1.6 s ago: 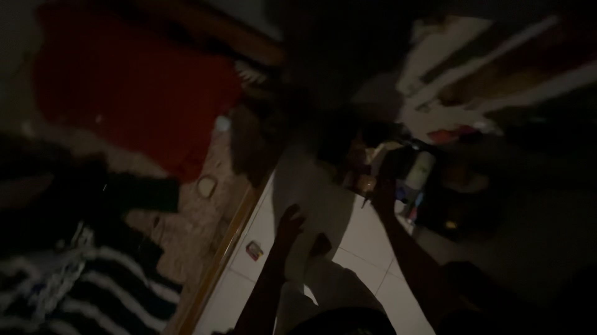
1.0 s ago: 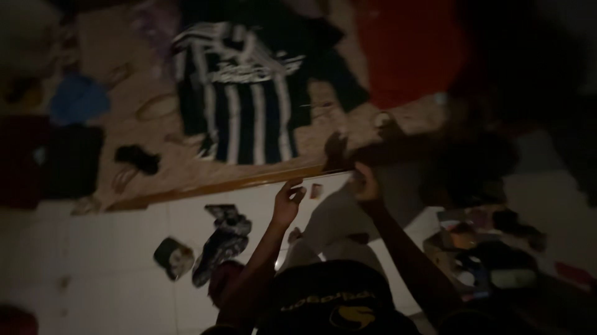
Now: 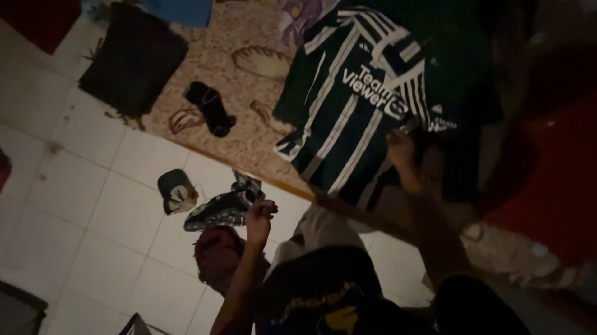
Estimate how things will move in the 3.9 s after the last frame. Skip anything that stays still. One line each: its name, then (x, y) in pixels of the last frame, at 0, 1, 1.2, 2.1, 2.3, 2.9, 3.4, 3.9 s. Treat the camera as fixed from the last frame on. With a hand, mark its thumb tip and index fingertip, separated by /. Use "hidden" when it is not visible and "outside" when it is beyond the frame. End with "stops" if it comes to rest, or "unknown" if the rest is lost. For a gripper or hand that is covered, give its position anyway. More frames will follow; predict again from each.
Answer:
green and white striped jersey: (359, 107) (345, 150) (340, 140) (265, 153) (275, 158) (316, 157) (333, 111) (315, 85)
thin wire hanger: hidden (350, 127) (341, 108) (324, 107) (408, 92) hidden hidden hidden
left hand: (270, 205)/(272, 206) (317, 131)/(311, 130) (295, 139)/(282, 139) (200, 128)/(196, 129) (240, 128)/(237, 126) (339, 155)/(336, 154) (239, 138)/(232, 130) (161, 114)/(151, 121)
right hand: (386, 133)/(389, 132) (368, 124)/(374, 132) (356, 96)/(358, 105) (350, 93)/(342, 97) (405, 85)/(394, 91) (358, 151)/(361, 134) (359, 69)/(371, 50) (213, 72)/(218, 63)

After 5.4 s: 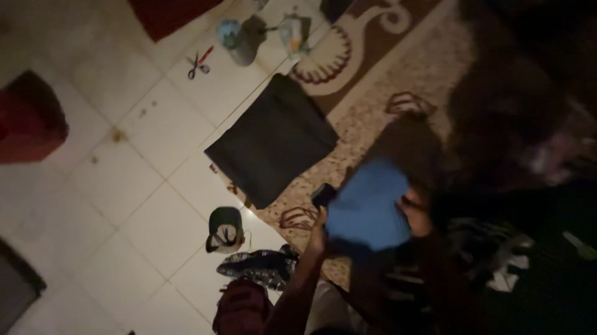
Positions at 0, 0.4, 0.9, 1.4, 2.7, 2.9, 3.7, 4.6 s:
blue knit beanie: (368, 209) (447, 257) outside outside outside outside outside (368, 181)
left hand: (335, 216)/(333, 207) (395, 241)/(395, 228) outside outside outside outside outside (353, 189)/(346, 164)
right hand: (396, 195)/(390, 184) (487, 271)/(489, 258) outside outside outside outside outside (378, 197)/(367, 181)

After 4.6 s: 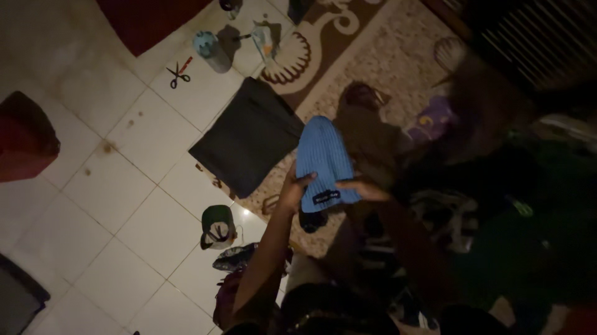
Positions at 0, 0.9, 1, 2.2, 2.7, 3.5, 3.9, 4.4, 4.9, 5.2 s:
blue knit beanie: (324, 166) (313, 77) (313, 72) (317, 77) stops
patterned clothes on green hangers: (583, 138) (583, 138) (583, 138) (583, 138) (567, 147) (447, 219) (441, 220) (463, 239) (465, 253) (443, 255)
left hand: (315, 175)/(309, 155) (297, 162)/(290, 146) (300, 165)/(295, 153) (397, 245)/(394, 227) (429, 228)/(420, 206) (400, 256)/(391, 259) (418, 265)/(413, 260) (426, 269)/(418, 263) (446, 294)/(432, 288) (434, 282)/(417, 278)
right hand: (340, 181)/(332, 169) (313, 119)/(308, 99) (315, 123)/(314, 102) (554, 153)/(549, 157) (508, 201)/(510, 189) (441, 279)/(435, 268) (427, 267)/(428, 267) (472, 259)/(483, 251) (472, 259)/(468, 244) (470, 265)/(464, 256)

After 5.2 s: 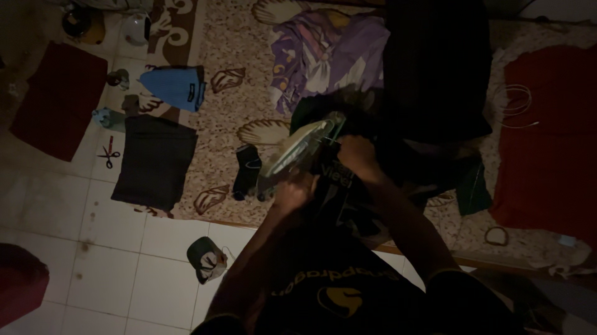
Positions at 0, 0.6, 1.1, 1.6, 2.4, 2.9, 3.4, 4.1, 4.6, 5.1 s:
patterned clothes on green hangers: (300, 151) (302, 149) (304, 142) (282, 139) (286, 125) (303, 118) (268, 120) (270, 120) (263, 129) (263, 129)
navy blue shorts: hidden hidden hidden hidden hidden hidden hidden (302, 170) (307, 150) (260, 173)
thin wire hanger: hidden hidden hidden (306, 156) hidden hidden hidden (315, 150) (369, 99) hidden
left hand: (315, 177)/(305, 183) (283, 137)/(281, 134) (301, 121)/(294, 124) (292, 107)/(283, 109) (218, 130)/(223, 130) (268, 147)/(251, 110) (260, 138)/(257, 134) (262, 128)/(264, 123) (287, 141)/(278, 134) (258, 157)/(258, 158)
right hand: (342, 149)/(338, 147) (345, 142)/(334, 137) (350, 136)/(331, 134) (318, 143)/(319, 137) (297, 124)/(295, 124) (289, 123)/(294, 125) (271, 132)/(274, 134) (321, 127)/(323, 126) (402, 83)/(400, 90) (421, 146)/(433, 138)

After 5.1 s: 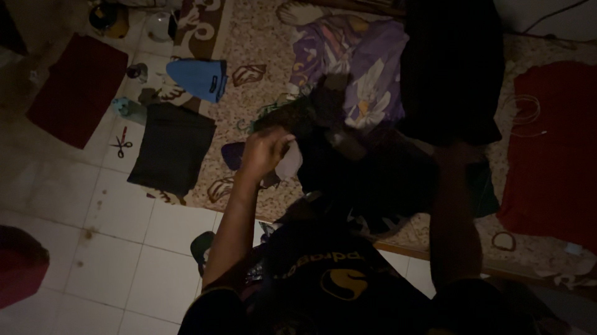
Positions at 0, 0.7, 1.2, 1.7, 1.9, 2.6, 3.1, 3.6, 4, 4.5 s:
navy blue shorts: (285, 158) (229, 229) outside outside outside outside outside outside outside outside
left hand: (289, 137)/(288, 139) (241, 253)/(212, 250) outside outside outside outside outside outside outside outside
right hand: (437, 147)/(448, 140) (233, 209)/(229, 218) (171, 329)/(198, 318) outside outside outside outside outside/(140, 328) outside outside

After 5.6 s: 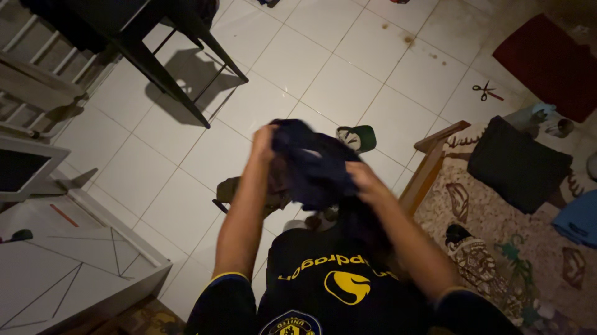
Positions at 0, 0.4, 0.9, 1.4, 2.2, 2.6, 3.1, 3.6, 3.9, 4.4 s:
navy blue shorts: (315, 167) (377, 152) (395, 144) (368, 149) (372, 164) (378, 149) (404, 141) (410, 157) (459, 187) (554, 257)
left hand: (276, 125)/(279, 126) (280, 119)/(283, 127) (364, 202)/(367, 177) (365, 147)/(362, 146) (334, 147)/(349, 134) (314, 108)/(325, 103) (359, 108)/(375, 93) (344, 149)/(352, 122) (414, 126)/(417, 119) outside
right hand: (341, 166)/(333, 167) (436, 136)/(429, 136) (432, 109)/(415, 105) (375, 182)/(384, 149) (418, 151)/(416, 134) (458, 165)/(457, 150) (497, 155)/(500, 142) (499, 162)/(509, 153) (539, 237)/(550, 224) outside

